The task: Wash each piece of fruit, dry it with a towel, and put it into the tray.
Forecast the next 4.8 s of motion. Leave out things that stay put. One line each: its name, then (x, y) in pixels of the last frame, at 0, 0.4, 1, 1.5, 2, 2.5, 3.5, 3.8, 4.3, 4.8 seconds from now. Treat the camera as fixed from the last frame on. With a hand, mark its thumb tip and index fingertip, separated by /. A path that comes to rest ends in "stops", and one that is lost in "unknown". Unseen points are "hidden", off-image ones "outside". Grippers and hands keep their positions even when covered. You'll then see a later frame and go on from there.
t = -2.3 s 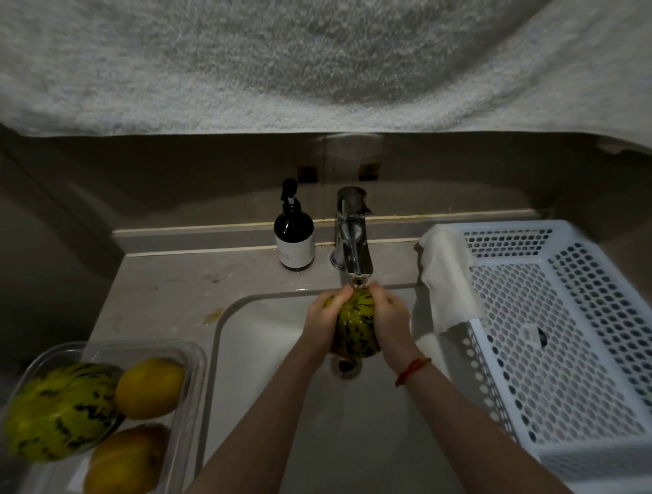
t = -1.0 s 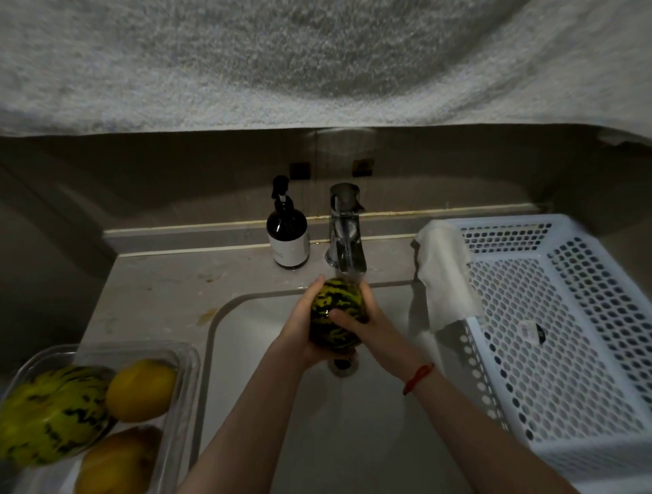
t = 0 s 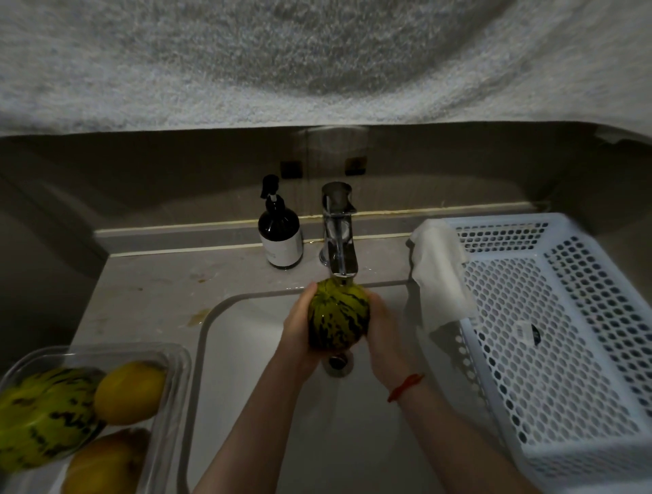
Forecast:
small green striped melon: (338, 316) (344, 333) (341, 314) (344, 321) (340, 326) (348, 324) (339, 322) (325, 325) (333, 327) (337, 328)
left hand: (319, 283)/(341, 291) (331, 299)/(340, 297) (327, 281)/(333, 278) (334, 292)/(347, 279) (334, 291)/(348, 306) (357, 299)/(352, 291) (348, 304)/(339, 285) (296, 299)/(338, 308) (322, 294)/(333, 292) (328, 316)/(349, 322)
right hand: (358, 285)/(340, 296) (338, 288)/(325, 304) (365, 291)/(339, 292) (348, 287)/(342, 283) (339, 289)/(336, 287) (358, 291)/(338, 306) (355, 286)/(338, 298) (342, 283)/(335, 296) (351, 289)/(336, 304) (321, 306)/(342, 278)

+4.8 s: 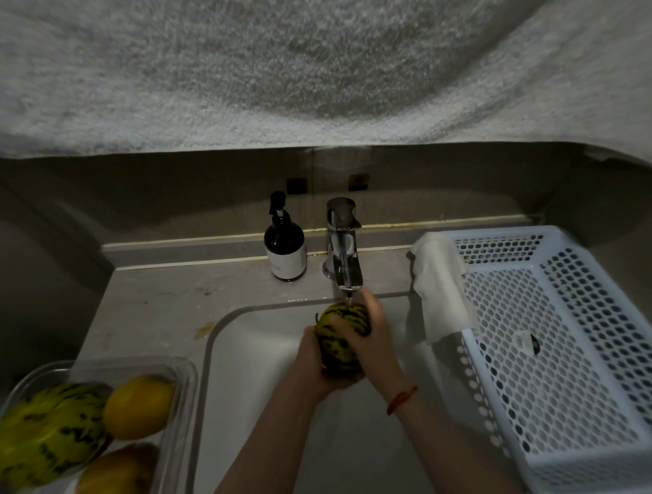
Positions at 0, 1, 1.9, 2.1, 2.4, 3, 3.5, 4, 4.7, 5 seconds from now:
small green striped melon: (342, 339) (345, 335) (346, 341) (351, 335) (350, 328) (342, 331) (344, 338) (336, 332) (341, 331) (341, 327)
left hand: (333, 328)/(354, 334) (334, 300)/(354, 314) (323, 310)/(337, 316) (333, 301)/(345, 312) (327, 297)/(340, 298) (317, 299)/(336, 310) (336, 296)/(346, 303) (326, 308)/(356, 316) (325, 299)/(338, 306) (306, 296)/(337, 310)
right hand: (327, 318)/(346, 290) (339, 301)/(338, 301) (364, 307)/(345, 318) (355, 301)/(348, 306) (369, 301)/(359, 307) (352, 299)/(346, 296) (367, 324)/(346, 322) (328, 321)/(338, 299) (353, 308)/(349, 302) (326, 339)/(354, 298)

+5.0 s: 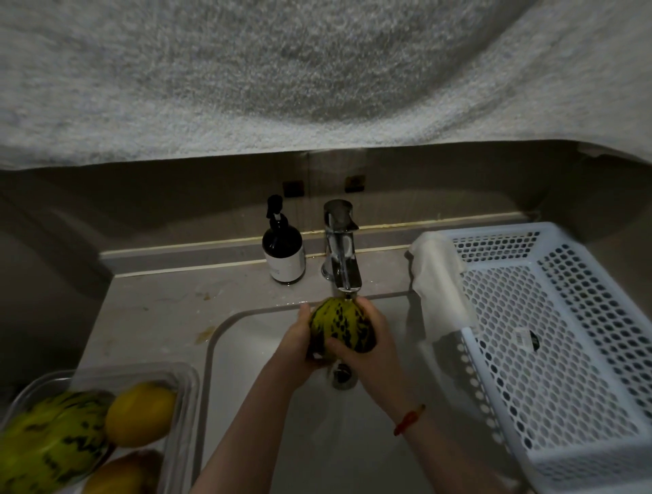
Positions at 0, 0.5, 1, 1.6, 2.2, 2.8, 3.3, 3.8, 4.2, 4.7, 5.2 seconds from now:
small green striped melon: (341, 329) (344, 334) (335, 341) (343, 329) (340, 335) (351, 342) (349, 334) (349, 336) (347, 336) (336, 342) (346, 356)
left hand: (306, 299)/(337, 312) (353, 325)/(347, 302) (315, 315)/(344, 321) (328, 300)/(339, 305) (329, 305)/(357, 314) (355, 308)/(358, 311) (322, 296)/(363, 312) (340, 303)/(356, 314) (332, 303)/(339, 311) (330, 306)/(325, 313) (342, 323)/(336, 326)
right hand: (326, 341)/(353, 299) (355, 300)/(334, 310) (329, 316)/(330, 311) (351, 300)/(351, 293) (339, 312)/(345, 302) (366, 303)/(354, 307) (368, 307)/(350, 308) (365, 304)/(351, 297) (367, 207)/(366, 243) (352, 233)/(362, 255) (360, 320)/(354, 323)

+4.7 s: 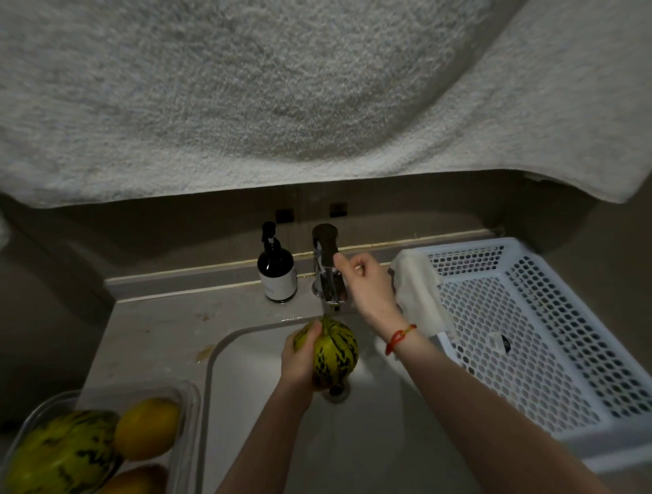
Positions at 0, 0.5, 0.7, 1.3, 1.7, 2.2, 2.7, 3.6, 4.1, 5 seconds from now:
small green striped melon: (327, 352) (337, 365) (342, 366) (351, 358) (352, 358) (343, 318) (322, 321) (340, 317) (305, 338) (349, 342)
small white cloth: (421, 291) (421, 291) (421, 291) (420, 295) (429, 272) (441, 259) (383, 304) (363, 350) (344, 362) (321, 387)
left hand: (321, 319)/(316, 327) (332, 334)/(326, 338) (341, 331)/(331, 340) (346, 334)/(345, 344) (338, 321)/(346, 342) (321, 273)/(346, 293) (295, 277)/(328, 297) (259, 293)/(275, 299) (265, 340)/(307, 336) (313, 311)/(329, 286)
right hand: (337, 252)/(346, 271) (349, 331)/(343, 334) (357, 333)/(347, 338) (421, 346)/(401, 294) (449, 266)/(439, 285) (472, 194)/(447, 209) (381, 291)/(344, 285) (367, 293)/(330, 289) (349, 303)/(333, 306) (321, 367)/(350, 290)

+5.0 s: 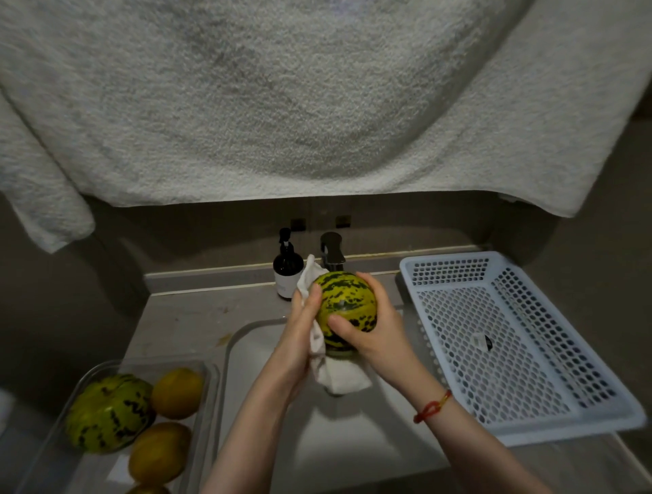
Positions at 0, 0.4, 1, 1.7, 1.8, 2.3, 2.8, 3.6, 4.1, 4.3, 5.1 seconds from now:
small green striped melon: (345, 311) (359, 304) (340, 315) (333, 349) (336, 344) (328, 318) (357, 316) (355, 315) (346, 326) (349, 321) (358, 304)
small white cloth: (323, 346) (332, 320) (312, 322) (306, 368) (308, 368) (301, 344) (327, 348) (388, 335) (355, 299) (350, 309) (390, 328)
left hand: (320, 283)/(332, 273) (330, 318)/(316, 274) (306, 283)/(338, 277) (338, 334)/(328, 335) (306, 345)/(314, 343) (300, 304)/(331, 299) (320, 281)/(341, 278) (337, 288)/(371, 298) (340, 286)/(373, 290) (329, 303)/(346, 308) (352, 277)/(353, 273)
right hand: (323, 324)/(348, 272) (327, 324)/(362, 273) (325, 312)/(339, 274) (319, 371)/(318, 310) (321, 354)/(328, 298) (337, 290)/(346, 272) (390, 292)/(342, 301) (386, 288)/(377, 263) (358, 321)/(339, 298) (346, 345)/(326, 327) (385, 290)/(357, 284)

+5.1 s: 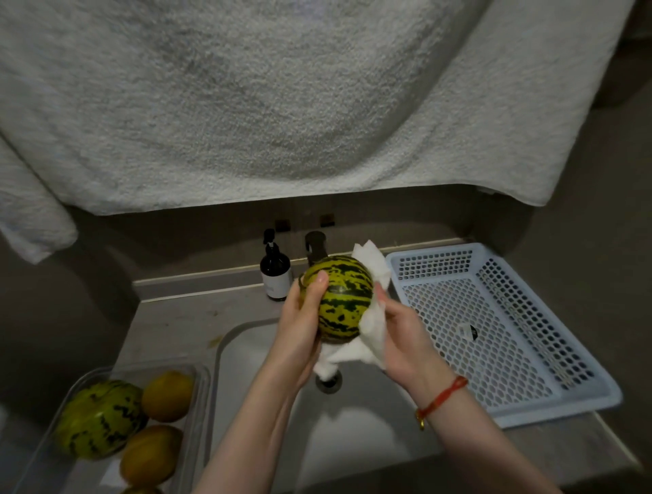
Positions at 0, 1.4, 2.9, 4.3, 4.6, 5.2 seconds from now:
small green striped melon: (337, 298) (329, 320) (328, 322) (374, 273) (387, 250) (390, 273)
small white cloth: (369, 321) (347, 322) (352, 312) (424, 326) (423, 288) (410, 314)
left hand: (328, 272)/(332, 269) (325, 280)/(344, 302) (338, 301)/(342, 291) (371, 254)/(369, 254) (395, 235)/(373, 230) (399, 255)/(376, 255)
right hand: (363, 284)/(336, 280) (315, 332)/(341, 276) (344, 291)/(348, 274) (437, 287)/(416, 292) (432, 274)/(428, 255) (416, 296)/(423, 297)

